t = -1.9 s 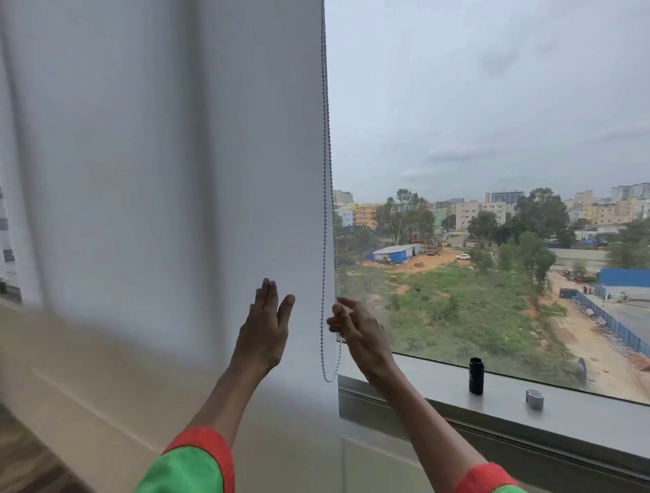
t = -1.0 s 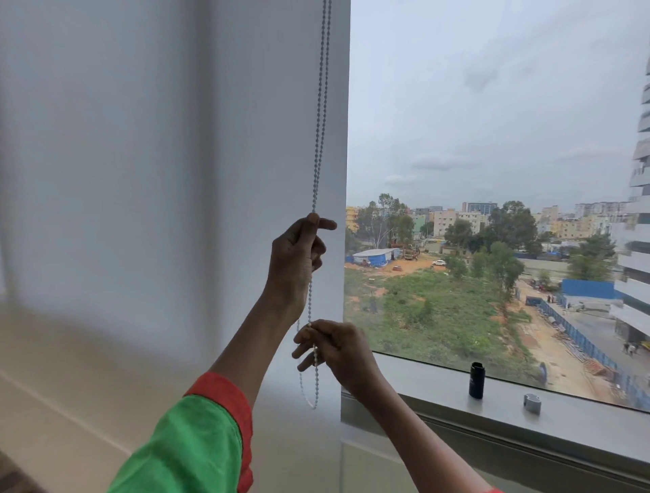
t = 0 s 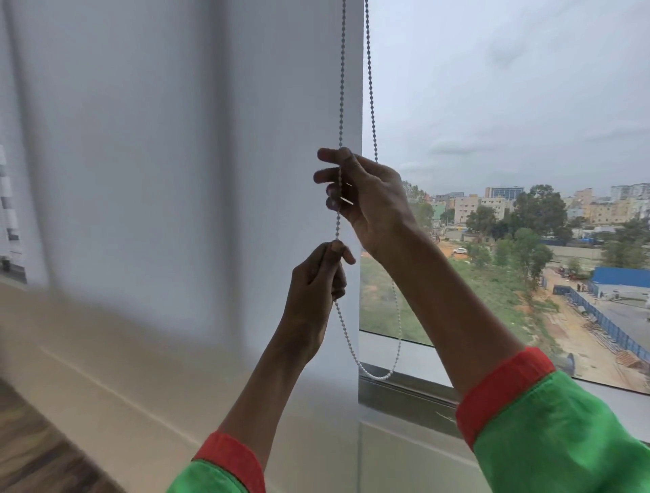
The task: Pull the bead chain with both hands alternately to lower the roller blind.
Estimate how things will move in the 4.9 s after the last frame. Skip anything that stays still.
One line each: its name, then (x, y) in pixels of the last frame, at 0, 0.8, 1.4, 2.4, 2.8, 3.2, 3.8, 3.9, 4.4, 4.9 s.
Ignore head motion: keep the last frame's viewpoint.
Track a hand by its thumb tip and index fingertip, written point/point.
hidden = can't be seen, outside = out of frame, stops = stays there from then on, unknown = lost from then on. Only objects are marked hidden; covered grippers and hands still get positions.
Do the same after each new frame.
white bead chain: (338, 219) (337, 204) (338, 237) (346, 241) (361, 212) (343, 222) (335, 215) (340, 218) (348, 199) (346, 222)
white roller blind: (198, 239) (198, 234) (202, 226) (191, 216) (193, 211) (194, 208) (193, 189) (192, 188) (197, 190) (199, 182)
left hand: (341, 245)/(357, 265) (315, 189)/(345, 198) (342, 154)/(366, 164) (349, 278)/(369, 296) (322, 279)/(333, 279) (344, 173)/(362, 177) (337, 259)/(358, 273) (342, 276)/(363, 291) (341, 312)/(365, 322) (331, 191)/(356, 201)
right hand: (340, 157)/(319, 160) (331, 264)/(317, 271) (341, 288)/(325, 291) (349, 175)/(330, 178) (357, 263)/(345, 266) (336, 319)/(324, 328) (388, 275)/(358, 289) (381, 240)/(354, 251) (347, 221)/(329, 219) (340, 322)/(324, 329)

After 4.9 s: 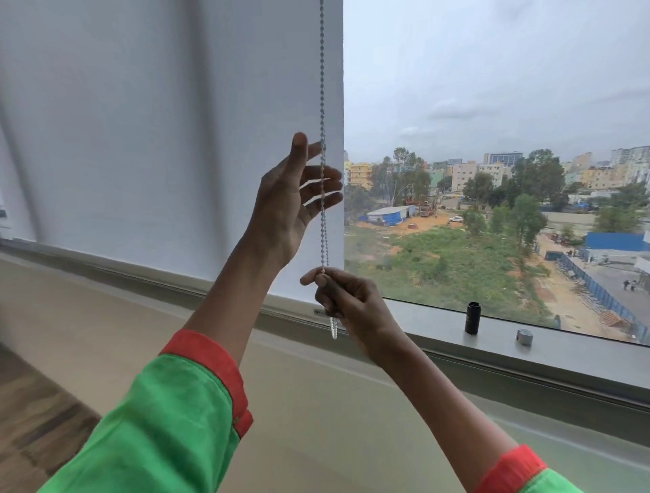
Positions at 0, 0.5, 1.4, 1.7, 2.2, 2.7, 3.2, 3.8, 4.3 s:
white bead chain: (323, 178) (310, 164) (345, 146) (337, 175) (315, 143) (306, 172) (329, 199) (308, 185) (300, 175)
white roller blind: (178, 142) (163, 139) (172, 120) (175, 118) (165, 110) (159, 106) (157, 102) (162, 94) (150, 76)
left hand: (305, 145)/(331, 155) (314, 181)/(331, 207) (338, 260)/(348, 290) (307, 234)/(340, 248) (320, 160)/(335, 151) (311, 204)/(328, 206) (332, 244)/(349, 248) (294, 157)/(325, 169) (302, 207)/(318, 226)
right hand: (318, 276)/(303, 283) (346, 270)/(326, 266) (343, 166)/(330, 166) (335, 220)/(323, 221) (321, 277)/(308, 285) (340, 232)/(314, 239) (327, 119)/(305, 116) (306, 267)/(291, 271) (339, 252)/(316, 264)

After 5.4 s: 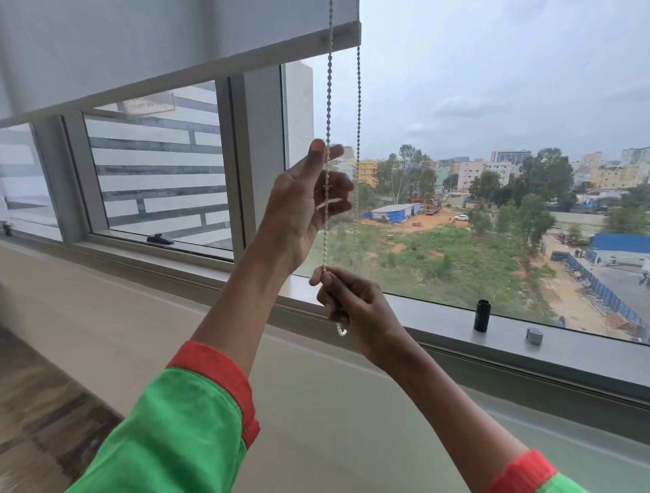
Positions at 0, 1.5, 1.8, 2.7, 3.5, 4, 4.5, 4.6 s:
white bead chain: (327, 178) (322, 180) (316, 166) (319, 175) (318, 164) (309, 140) (317, 174) (314, 174)
white roller blind: (162, 43) (42, 23) (40, 14) outside outside hidden hidden hidden
left hand: (322, 150)/(346, 158) (317, 157)/(346, 168) (318, 183)/(335, 202) (282, 258)/(324, 272) (318, 194)/(333, 204) (314, 265)/(329, 275) (287, 152)/(323, 161) (295, 134)/(331, 146)
right hand: (324, 275)/(312, 285) (317, 273)/(306, 287) (336, 272)/(317, 280) (314, 208)/(297, 218) (340, 272)/(312, 287) (309, 164)/(287, 166) (312, 268)/(296, 280) (312, 276)/(297, 288)

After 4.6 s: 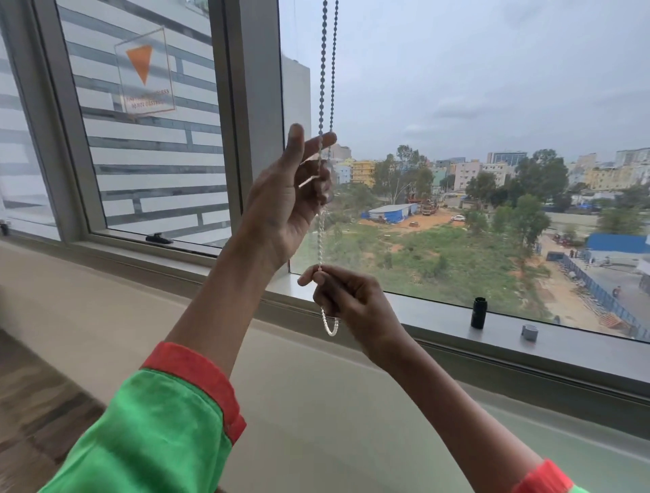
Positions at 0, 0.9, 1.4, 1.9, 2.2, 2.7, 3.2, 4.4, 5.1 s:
white bead chain: (320, 173) (326, 146) (331, 175) (324, 151) (327, 166) (333, 156) (324, 166) (327, 180) (359, 182)
left hand: (302, 134)/(336, 146) (325, 261)/(338, 281) (301, 194)/(336, 206) (326, 169)/(342, 184) (329, 236)/(343, 252) (311, 230)/(341, 250) (319, 105)/(349, 116) (326, 206)/(342, 223) (365, 306)/(369, 302)
right hand: (317, 273)/(302, 284) (330, 160)/(303, 168) (328, 219)/(312, 235) (335, 274)/(315, 288) (351, 194)/(322, 201) (328, 177)/(309, 187) (319, 259)/(303, 273) (328, 159)/(313, 155) (397, 286)/(396, 276)

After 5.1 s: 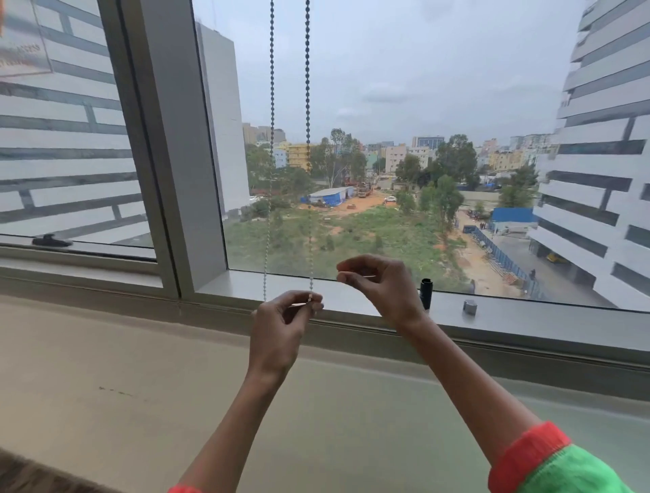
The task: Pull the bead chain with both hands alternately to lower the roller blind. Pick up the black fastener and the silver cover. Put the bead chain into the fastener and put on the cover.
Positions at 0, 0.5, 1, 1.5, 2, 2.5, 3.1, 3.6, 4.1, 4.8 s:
white bead chain: (309, 163) (371, 167) (343, 162) (325, 169) (325, 169) (325, 169) (325, 169) (331, 191) (324, 195) (329, 199)
black cylindrical fastener: (426, 294) (426, 294) (392, 297) (326, 313) (326, 323) (321, 315) (306, 321) (295, 315) (299, 309) (308, 311)
small silver cover: (469, 307) (469, 307) (469, 307) (469, 307) (460, 305) (449, 303) (316, 310) (310, 279) (303, 292) (314, 295)
left hand: (318, 302)/(323, 297) (338, 293)/(343, 287) (313, 295)/(307, 282) (336, 339)/(322, 314) (336, 345)/(328, 326) (332, 331)/(323, 316) (323, 326)/(311, 311) (308, 327)/(298, 313) (310, 324)/(303, 305) (316, 322)/(313, 296)
right hand: (350, 276)/(348, 265) (425, 295)/(432, 267) (383, 310)/(381, 295) (321, 329)/(317, 312) (455, 297)/(448, 292) (455, 294)/(448, 288) (316, 314)/(303, 306) (310, 287)/(297, 274) (309, 297)/(294, 283) (323, 297)/(305, 287)

